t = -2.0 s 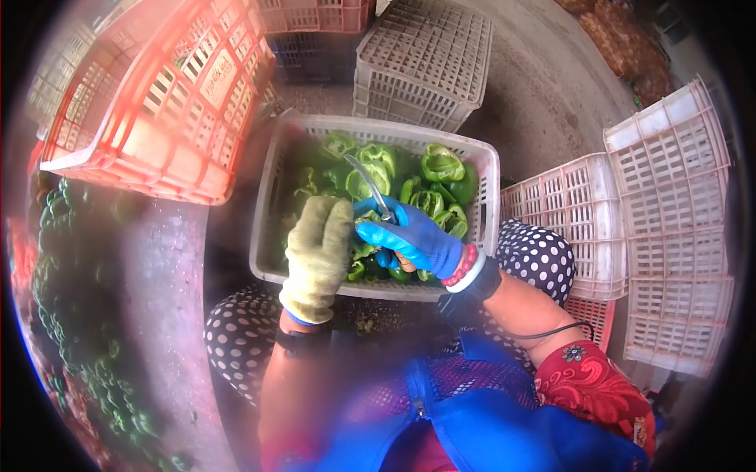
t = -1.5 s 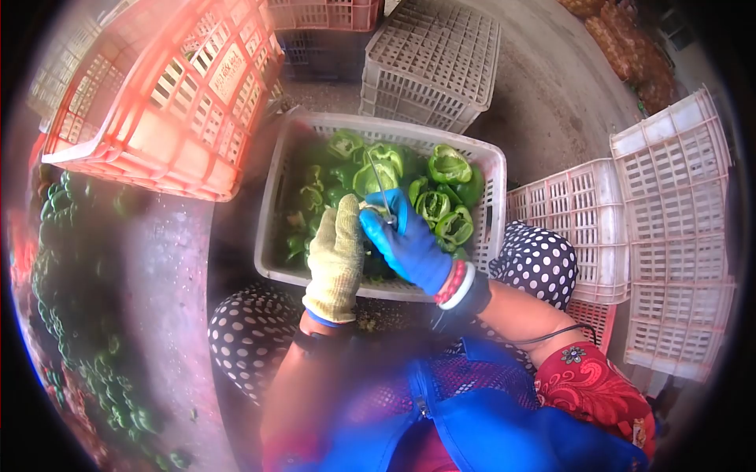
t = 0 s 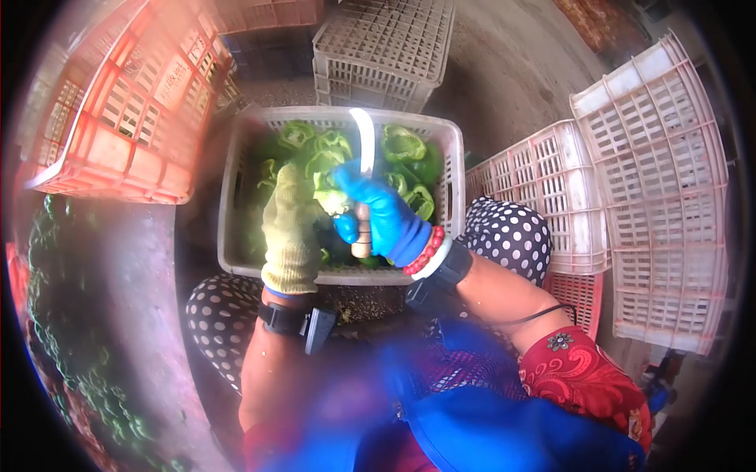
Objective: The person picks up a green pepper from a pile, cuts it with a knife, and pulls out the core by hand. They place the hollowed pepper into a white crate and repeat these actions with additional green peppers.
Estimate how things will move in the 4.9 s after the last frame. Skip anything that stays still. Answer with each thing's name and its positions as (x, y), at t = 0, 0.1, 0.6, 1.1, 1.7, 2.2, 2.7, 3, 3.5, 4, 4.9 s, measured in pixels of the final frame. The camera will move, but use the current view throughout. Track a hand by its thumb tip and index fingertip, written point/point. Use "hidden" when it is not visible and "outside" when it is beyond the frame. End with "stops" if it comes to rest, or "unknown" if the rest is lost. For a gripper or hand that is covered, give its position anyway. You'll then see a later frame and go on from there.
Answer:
curved knife with wooden handle: (365, 183) (381, 160) (429, 125) (539, 111) (533, 114) (512, 116) (527, 117) (520, 121) (534, 115) (542, 122) (534, 120)
cut green pepper piece: (331, 197) (349, 167) (331, 168) (331, 168) (331, 168) (331, 168) (331, 168) (331, 168) hidden hidden hidden
left hand: (283, 174)/(310, 189) (273, 167)/(300, 183) (225, 283)/(229, 277) (385, 194)/(370, 176) (388, 232)/(378, 234) (392, 255)/(368, 227) (369, 252)/(363, 249) (377, 212)/(351, 200) (331, 142)/(312, 142) (442, 217)/(419, 181) (427, 201)/(421, 193)
right hand: (341, 170)/(335, 172) (368, 145)/(351, 152) (402, 115)/(389, 116) (536, 86)/(512, 85) (525, 95)/(501, 93) (496, 95)/(486, 107) (509, 96)/(499, 101) (503, 105)/(492, 111) (516, 97)/(509, 103) (527, 103)/(518, 111) (515, 107)/(509, 114)

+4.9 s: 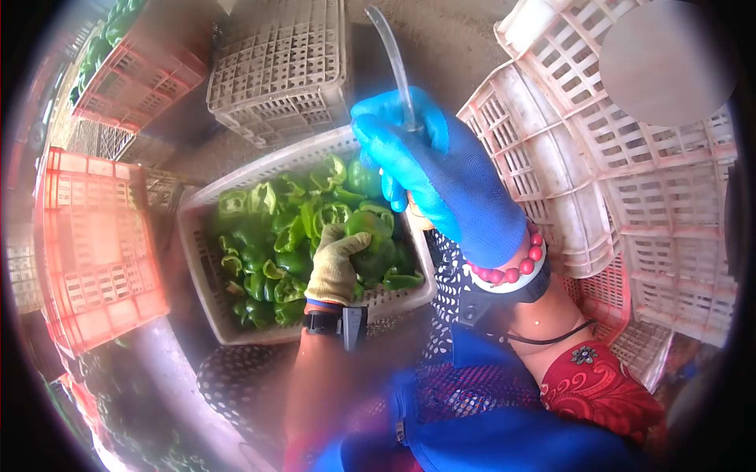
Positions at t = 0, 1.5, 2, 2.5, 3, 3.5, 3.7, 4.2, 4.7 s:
curved knife with wooden handle: (410, 125) (349, 159) (356, 144) (342, 149) (271, 228) (283, 199) (308, 187) (309, 172) (331, 165)
yellowish green pepper piece: hidden hidden (373, 220) (367, 224) (254, 337) hidden hidden hidden hidden
left hand: (364, 235)/(359, 224) (409, 235)/(407, 216) (378, 231)/(366, 230) (376, 228)/(362, 219) (219, 354)/(235, 300) (108, 330)/(112, 314) (356, 289)/(345, 280) (408, 289)/(398, 258) (399, 274)/(374, 261)
right hand: (360, 129)/(363, 137) (309, 167)/(311, 157) (312, 151)/(319, 152) (299, 161)/(306, 160) (244, 254)/(240, 242) (247, 199)/(244, 203) (262, 182)/(277, 190) (265, 185)/(277, 186) (288, 179)/(293, 172)

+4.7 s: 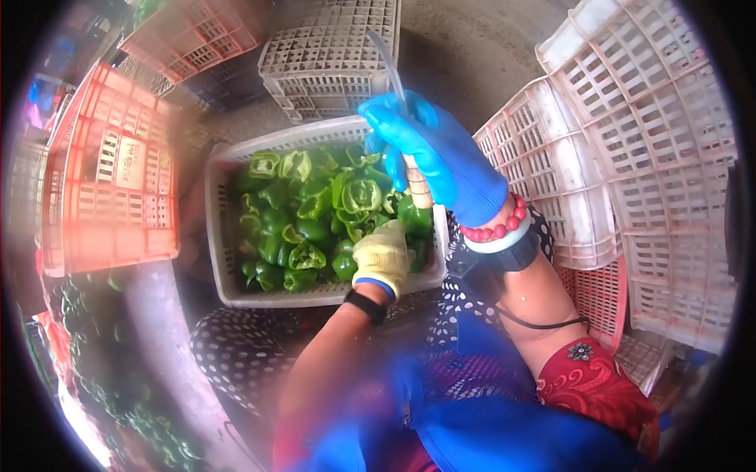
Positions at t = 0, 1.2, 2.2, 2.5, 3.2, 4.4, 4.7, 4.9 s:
curved knife with wooden handle: (404, 116) (416, 120) (167, 315) (145, 297) stops
green bell pepper: hidden hidden (120, 341) (131, 290) stops
green bell pepper: hidden hidden (125, 372) (147, 327) stops
green bell pepper: hidden hidden hidden hidden (90, 390) (157, 396) stops
green bell pepper: hidden hidden hidden hidden (128, 370) (143, 339) stops
green bell pepper: hidden hidden hidden hidden hidden (117, 370) (125, 384) (125, 384)
left hand: (417, 254)/(395, 239) (412, 207)/(401, 188) (137, 376)/(124, 378) (92, 376)/(85, 386) (108, 388)/(91, 382) (108, 364)/(112, 366) (85, 361)/(91, 368) (90, 341)/(95, 348)
right hand: (370, 115)/(365, 119) (401, 106)/(379, 105) (162, 328)/(165, 311) (141, 312)/(144, 298) (144, 316)/(140, 293) (148, 315)/(153, 310) stops

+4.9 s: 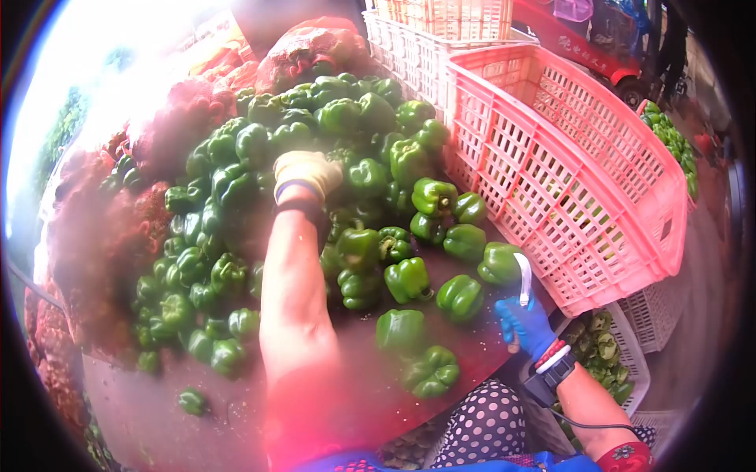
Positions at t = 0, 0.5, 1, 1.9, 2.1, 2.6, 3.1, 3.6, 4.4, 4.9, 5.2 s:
curved knife with wooden handle: (522, 302) (522, 303) (524, 302) (520, 299) (512, 291) (515, 291) (525, 297) (546, 336) (613, 405) (629, 416) (617, 404)
lobed green bell pepper: (431, 371) (431, 371) (431, 371) (431, 371) (431, 371) (431, 371) (431, 371) (431, 371) (501, 455) (628, 390) (620, 384)
green bell pepper: hidden hidden hidden hidden hidden hidden (428, 433) (425, 392) (405, 378) stops
green bell pepper: (321, 179) (328, 279) (321, 296) hidden hidden hidden hidden hidden hidden hidden hidden
left hand: (338, 162)/(317, 167) (339, 258)/(323, 261) (246, 179)/(234, 179) (430, 157)/(399, 137) (441, 176)/(415, 146) (444, 282)/(410, 241) (460, 436)/(419, 419) (453, 395)/(416, 376) outside/(514, 443) (637, 416)/(628, 385) (627, 406)/(622, 377)
right hand: (498, 304)/(504, 308) (499, 304)/(504, 309) (499, 304)/(505, 305) (497, 305)/(503, 283) (488, 310)/(494, 297) (496, 296)/(517, 266) (502, 292)/(509, 277) (529, 340)/(530, 320) (597, 416)/(596, 397) (624, 417)/(654, 381) (610, 407)/(641, 374)

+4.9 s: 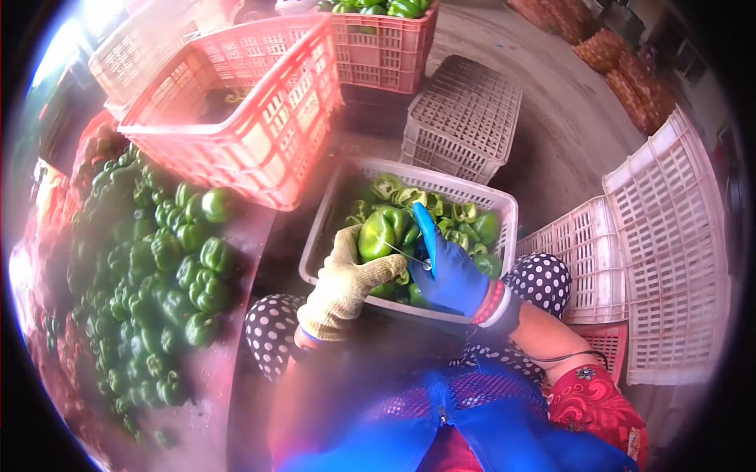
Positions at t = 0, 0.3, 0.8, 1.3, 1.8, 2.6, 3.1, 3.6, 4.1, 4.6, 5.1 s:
curved knife with wooden handle: (419, 262) (417, 254) (431, 244) (435, 222) (439, 222) (371, 220) (432, 223) (427, 223) (435, 238) (441, 251) (394, 260)
lobed green bell pepper: (384, 236) (395, 232) (384, 248) (402, 241) (392, 245) (335, 209) (401, 233) (402, 239) (420, 242) hidden hidden
green bell pepper: (202, 329) (202, 329) (202, 329) (202, 329) (202, 329) (202, 329) (202, 329) (202, 329) (202, 329) (202, 329) (227, 314)
left hand: (401, 261)/(372, 232) (413, 252)/(377, 226) (397, 270)/(369, 237) (410, 256)/(398, 221) (363, 243)/(371, 215) (321, 213)/(304, 189) (419, 244)/(394, 228) (351, 210)/(377, 214) (255, 246)/(273, 231) (200, 351)/(179, 349) (238, 327)/(201, 298)
right hand: (416, 266)/(422, 206) (415, 261)/(427, 206) (407, 270)/(400, 218) (413, 239)/(401, 226) (453, 204)/(417, 207) (349, 216)/(349, 208) (411, 236)/(400, 209) (416, 229)/(396, 233) (417, 242)/(430, 226) (434, 215)/(416, 217) (379, 264)/(365, 277)

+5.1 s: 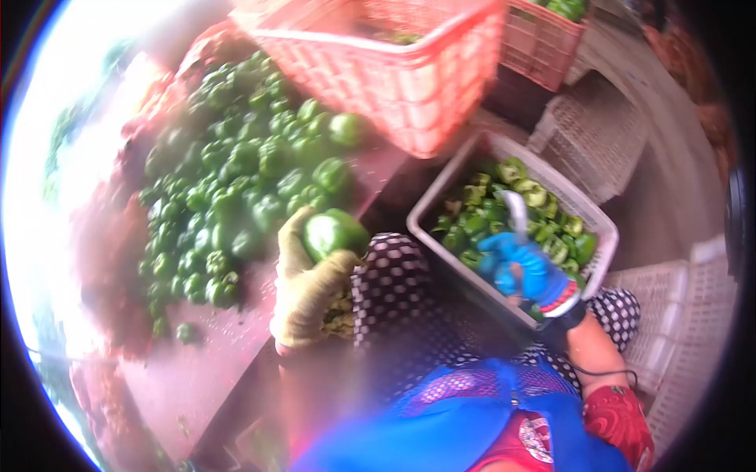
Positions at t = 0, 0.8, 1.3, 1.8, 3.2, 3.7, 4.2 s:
curved knife with wooden handle: (520, 242) (538, 234) (524, 242) (527, 247) (552, 233) (558, 231) (544, 231)
green bell pepper: (334, 236) (507, 211) (511, 218) (520, 224) (510, 241) (495, 226) (494, 212)
left hand: (355, 252)/(316, 211) (522, 214)/(515, 198) (531, 234)/(502, 198) (538, 242)/(513, 203) (518, 248)/(515, 220) (494, 212)/(509, 203) (502, 201)/(488, 171)
right hand: (506, 240)/(485, 248) (523, 247)/(548, 193) (519, 249)/(543, 201) (525, 249)/(549, 205) (537, 247)/(518, 217) (566, 227)/(526, 216) (535, 222)/(520, 227)

